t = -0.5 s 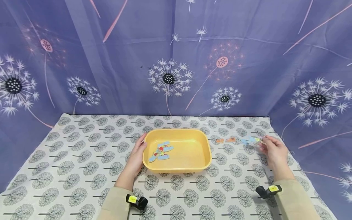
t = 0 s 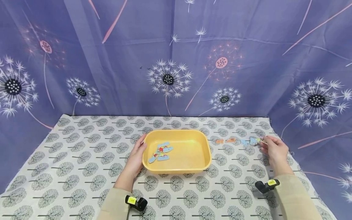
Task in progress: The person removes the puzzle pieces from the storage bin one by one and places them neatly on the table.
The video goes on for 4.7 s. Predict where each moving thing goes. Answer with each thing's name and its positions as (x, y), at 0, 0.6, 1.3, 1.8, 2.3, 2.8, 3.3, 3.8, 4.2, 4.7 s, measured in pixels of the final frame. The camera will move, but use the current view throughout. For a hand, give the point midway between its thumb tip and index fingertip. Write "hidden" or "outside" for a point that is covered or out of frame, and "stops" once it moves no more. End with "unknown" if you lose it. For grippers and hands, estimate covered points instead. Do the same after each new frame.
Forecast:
right hand: (266, 136) (269, 136) (275, 135) (267, 132) (254, 129) (244, 128) (230, 127) (215, 128) (205, 128) (193, 130)

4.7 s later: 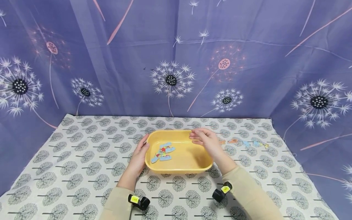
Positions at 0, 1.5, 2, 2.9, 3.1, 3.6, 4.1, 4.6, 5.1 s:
light blue puzzle piece: (171, 150) (169, 150) (170, 152) (170, 150) (171, 148) (176, 145) (186, 143) (196, 141) (210, 139)
right hand: (195, 130) (172, 150) (173, 152) (174, 150) (175, 148) (181, 146) (191, 144) (202, 141) (216, 139)

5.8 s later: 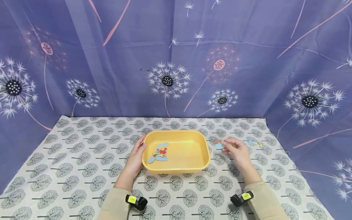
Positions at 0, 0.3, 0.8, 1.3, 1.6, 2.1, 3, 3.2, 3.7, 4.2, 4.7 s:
right hand: (224, 142) (225, 144) (225, 145) (224, 146) (225, 146) (227, 145) (219, 139) (216, 136) (203, 135) (191, 136) (177, 139)

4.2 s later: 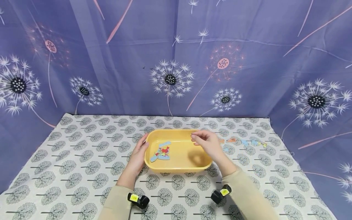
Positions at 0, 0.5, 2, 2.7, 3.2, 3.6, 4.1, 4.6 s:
red puzzle piece: (165, 150) (165, 150) (165, 150) (166, 151) (167, 148) (172, 145) (181, 144) (193, 142)
right hand: (194, 136) (179, 138) (167, 151) (168, 152) (169, 149) (174, 144) (184, 142) (196, 142)

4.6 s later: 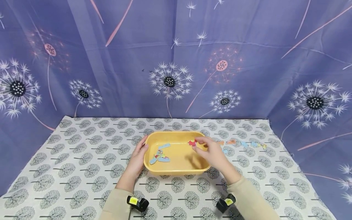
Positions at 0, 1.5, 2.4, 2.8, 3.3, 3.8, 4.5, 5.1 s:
red puzzle piece: (193, 144) (214, 132) (226, 137) (232, 143) (232, 149) stops
right hand: (195, 143) (217, 133) (230, 137) (236, 143) (237, 148) (236, 148) (233, 145) (215, 139)

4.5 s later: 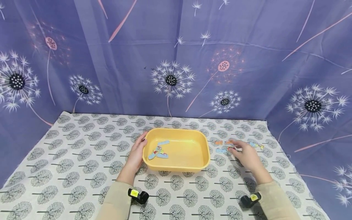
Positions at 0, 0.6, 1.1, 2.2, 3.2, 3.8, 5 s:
blue and green puzzle piece: (162, 155) (162, 155) (162, 155) (162, 155) (162, 155) (162, 156) (167, 148)
right hand: (232, 145) (215, 139) (200, 138) (168, 146) (167, 157) (166, 156) (173, 147)

